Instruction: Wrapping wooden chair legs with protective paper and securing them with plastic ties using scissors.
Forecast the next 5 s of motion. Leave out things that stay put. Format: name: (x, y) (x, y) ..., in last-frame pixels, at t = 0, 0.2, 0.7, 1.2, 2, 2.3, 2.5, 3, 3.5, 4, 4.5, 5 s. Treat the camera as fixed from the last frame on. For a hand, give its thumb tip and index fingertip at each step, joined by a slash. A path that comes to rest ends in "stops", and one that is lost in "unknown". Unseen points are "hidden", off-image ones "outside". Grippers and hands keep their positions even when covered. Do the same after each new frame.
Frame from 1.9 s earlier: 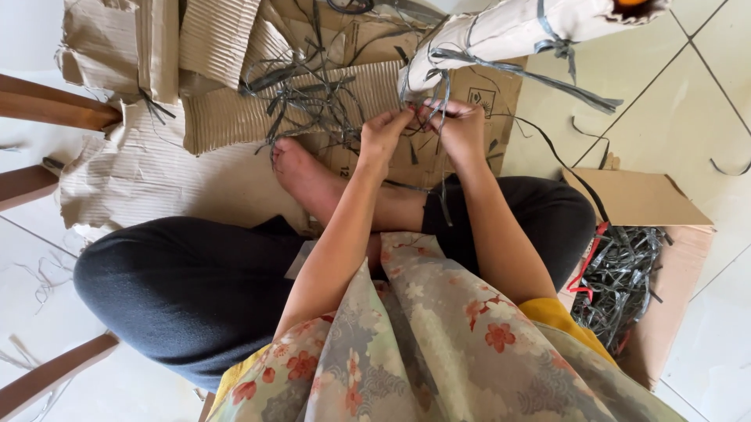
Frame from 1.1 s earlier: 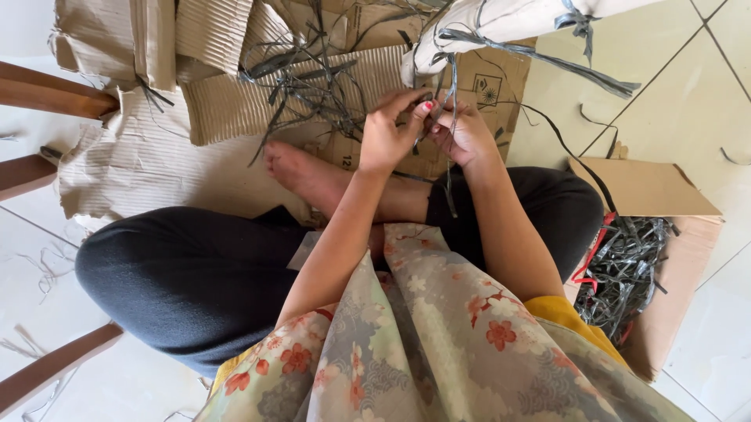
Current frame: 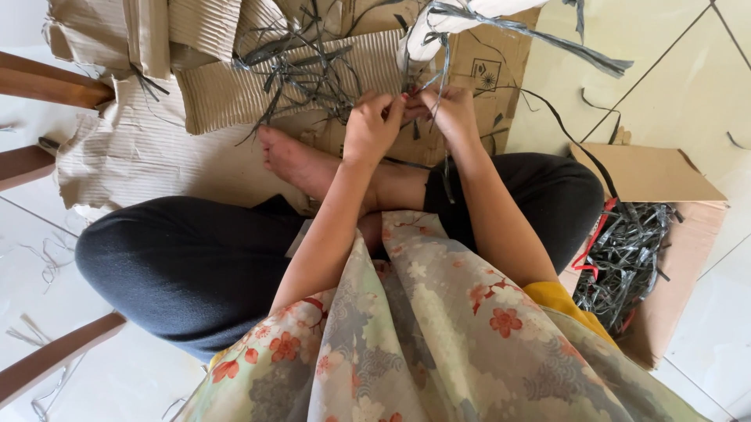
black plastic tie: (411, 98) (406, 99) (396, 85) (400, 88) (401, 68) (409, 58) (410, 58) (415, 60) (419, 63) (414, 65) (408, 73) (411, 65)
left hand: (401, 98)/(386, 119) (389, 93)/(388, 113) (403, 97)/(378, 107) (405, 110)/(393, 115) (337, 49)/(340, 59) (336, 45)/(335, 50) (364, 45)/(369, 41) (406, 61)/(400, 60) (401, 53)/(404, 59) (399, 57)/(407, 58) (410, 65)/(406, 59) (408, 74)/(410, 57)
right hand: (418, 93)/(414, 99) (413, 102)/(414, 112) (394, 146)/(383, 153) (414, 88)/(417, 83) (431, 74)/(426, 71) (458, 50)/(452, 49) (445, 44)/(445, 42) (443, 88)/(426, 72) (451, 79)/(439, 73) (428, 100)/(416, 98) (402, 108)/(401, 106) (414, 72)/(415, 65)

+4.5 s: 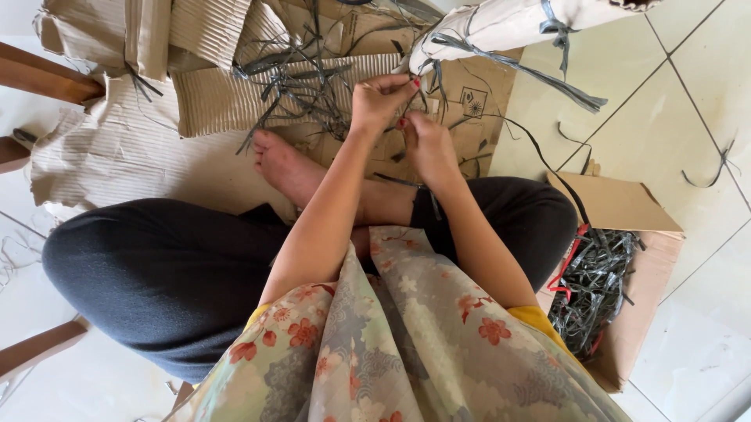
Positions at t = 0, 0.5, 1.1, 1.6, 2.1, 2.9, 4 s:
black plastic tie: (413, 96) (415, 88) (415, 85) (413, 82) (411, 86) (418, 87) (421, 76)
left hand: (414, 89)/(410, 82) (412, 97)/(414, 81) (412, 96)/(413, 85) (407, 92)/(406, 79) (406, 93)/(406, 87) (402, 78)/(406, 78) (400, 65)/(398, 51)
right hand: (406, 128)/(405, 126) (419, 95)/(420, 90) (425, 91)/(418, 86) (419, 86)/(417, 77) (414, 90)/(413, 80) (423, 114)/(423, 119) (430, 117)/(433, 122)

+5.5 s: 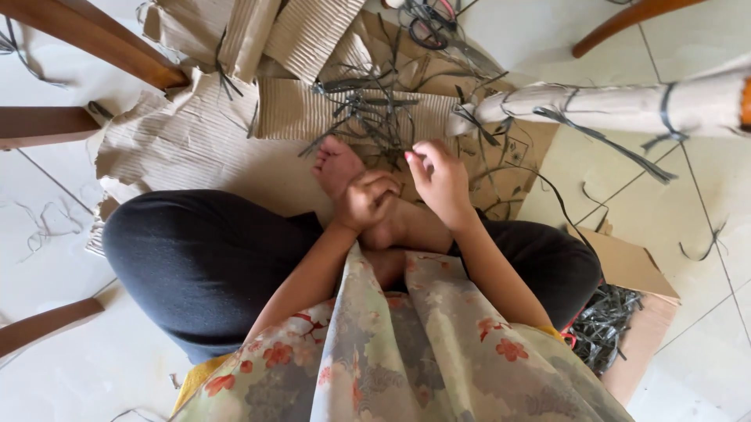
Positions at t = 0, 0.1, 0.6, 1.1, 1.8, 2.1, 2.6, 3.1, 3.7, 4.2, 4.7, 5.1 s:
bunch of black plastic ties: (366, 108) (366, 108) (365, 111) (390, 128) (312, 104) (300, 103) (318, 119) (278, 111) (294, 114) (308, 110) (314, 113) (314, 113)
black plastic tie: hidden hidden hidden hidden hidden hidden (425, 66) (473, 100) (425, 94) (415, 144) (371, 124) (373, 138)
left hand: (393, 192)/(397, 192) (392, 192)/(394, 193) (392, 192)/(396, 194) (391, 181)/(404, 169) (344, 108)/(346, 117) (332, 122)/(334, 113) (307, 140)/(306, 103) (229, 85)/(297, 64) (302, 92)/(257, 70) (304, 125)/(295, 100) (352, 155)/(352, 136) (359, 158)/(351, 136)
right hand: (407, 156)/(415, 153) (401, 134)/(410, 130) (377, 135)/(377, 123) (406, 146)/(407, 138) (346, 150)/(344, 152) (323, 91)/(325, 76) (436, 46)/(415, 48) (485, 97)/(482, 106) (408, 96)/(400, 115) (412, 154)/(416, 146) (379, 128)/(367, 92) (375, 152)/(371, 121)

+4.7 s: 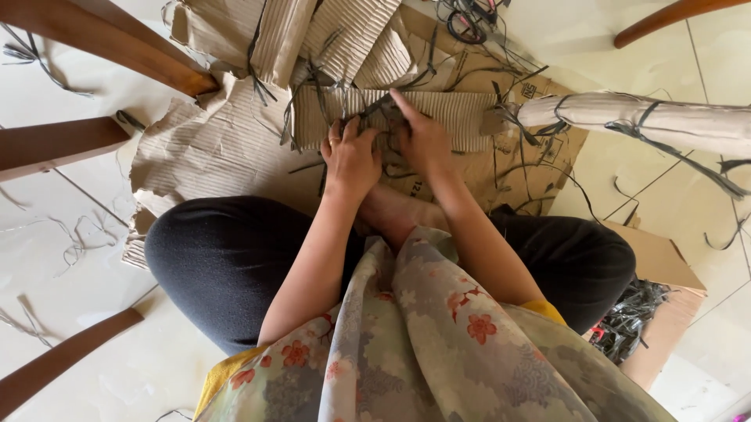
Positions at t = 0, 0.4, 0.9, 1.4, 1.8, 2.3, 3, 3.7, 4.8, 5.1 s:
orange wooden side table: (640, 117) (640, 117) (640, 117) (640, 117) (640, 117) (640, 117) (640, 117) (640, 117) outside outside
black plastic tie: (399, 123) (401, 138) (469, 153) (450, 148) (373, 123) (303, 108) (440, 141) (584, 175) hidden hidden
corrugated cardboard strip: (349, 35) (349, 35) (349, 35) (349, 35) (349, 35) outside (488, 217) (552, 193) (573, 197) (559, 198)
left hand: (377, 155)/(376, 135) (384, 159)/(376, 135) (418, 175)/(429, 159) (416, 180)/(422, 158) (356, 151)/(349, 121) (291, 155)/(250, 107) (463, 251)/(488, 265) (598, 319)/(631, 295) (564, 234)/(593, 213) (561, 221)/(587, 192)
right hand: (406, 127)/(396, 90) (402, 152)/(399, 120) (468, 166)/(482, 145) (453, 165)/(457, 154) (365, 126)/(363, 101) (310, 110)/(296, 98) (452, 216)/(501, 160) (555, 182)/(564, 167) (532, 144)/(537, 146) (521, 155)/(530, 155)

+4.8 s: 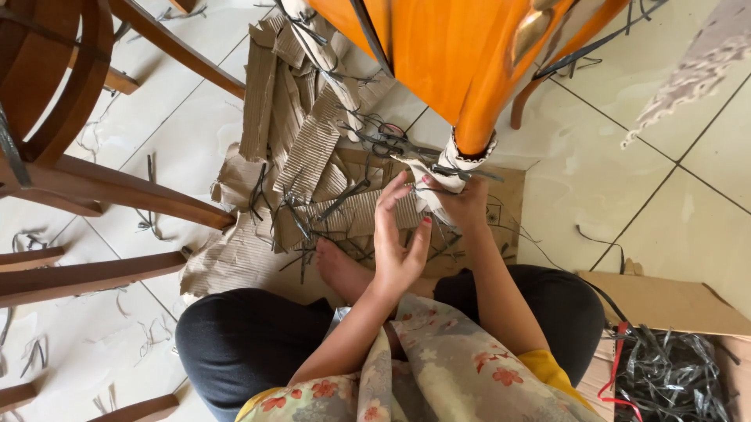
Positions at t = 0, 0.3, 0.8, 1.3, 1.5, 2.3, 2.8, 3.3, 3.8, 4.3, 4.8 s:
orange wooden side table: (452, 59) (438, 59) (415, 68) (434, 72) (425, 73) (412, 95) (402, 92) (394, 70) (434, 58) (438, 80) (431, 104)
black plastic tie: hidden hidden hidden hidden hidden (557, 131) (516, 118) (497, 161) (486, 201) (478, 210) (477, 213)
corrugated cardboard strip: (432, 193) (423, 197) (402, 205) (389, 214) (415, 219) (541, 123) (521, 104) (495, 134) (488, 170) (483, 177) (477, 185)
left hand: (426, 216)/(410, 188) (427, 211)/(407, 179) (414, 213)/(389, 185) (399, 221)/(370, 196) (409, 232)/(372, 205) (511, 212)/(510, 196) (439, 223)/(433, 209) (350, 185)/(334, 185) (336, 166)/(319, 157) (329, 171)/(309, 155) (328, 173)/(312, 164)
right hand: (423, 178)/(432, 179) (415, 186)/(423, 185) (400, 198)/(411, 192) (381, 217)/(400, 187) (405, 223)/(425, 184) (519, 125)/(546, 115) (516, 117)/(530, 98) (485, 142)/(508, 133) (489, 173)/(510, 165) (485, 182)/(503, 177) (481, 191)/(497, 185)

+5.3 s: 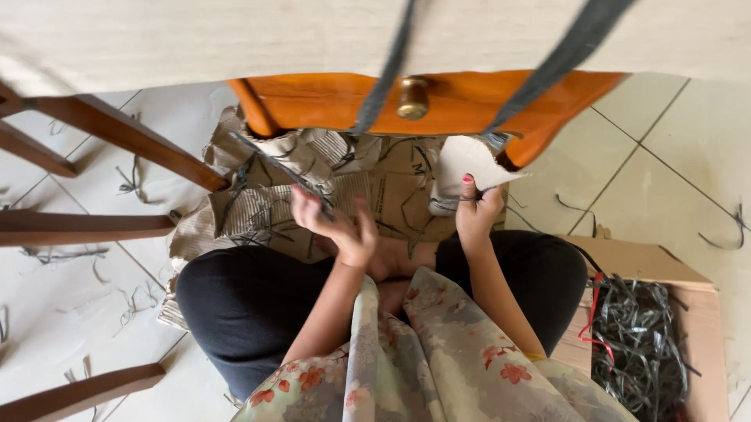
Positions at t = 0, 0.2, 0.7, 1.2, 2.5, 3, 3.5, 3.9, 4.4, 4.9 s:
orange wooden side table: (411, 88) (391, 90) (379, 93) stops
black plastic tie: (462, 199) (460, 209) (489, 217) (483, 224) (483, 207) (491, 205) (528, 216) (537, 182) (522, 181) (559, 177)
corrugated cardboard strip: (467, 170) (465, 179) (478, 181) (462, 191) (488, 167) (485, 170) stops
left hand: (358, 194)/(315, 194) (418, 191)/(407, 162) (440, 212)/(425, 196) (432, 229)/(409, 236) (484, 181)/(467, 156) (464, 156)/(474, 172) (465, 147)/(476, 169) (465, 148)/(475, 170) stops
right hand: (465, 178)/(485, 171) (466, 184)/(490, 171) (485, 186)/(504, 175) (481, 188)/(501, 172) (485, 187)/(505, 163) (513, 174)/(487, 160) (533, 165)/(527, 142) (561, 155)/(531, 142) (514, 184)/(507, 172) (579, 158)/(555, 141)

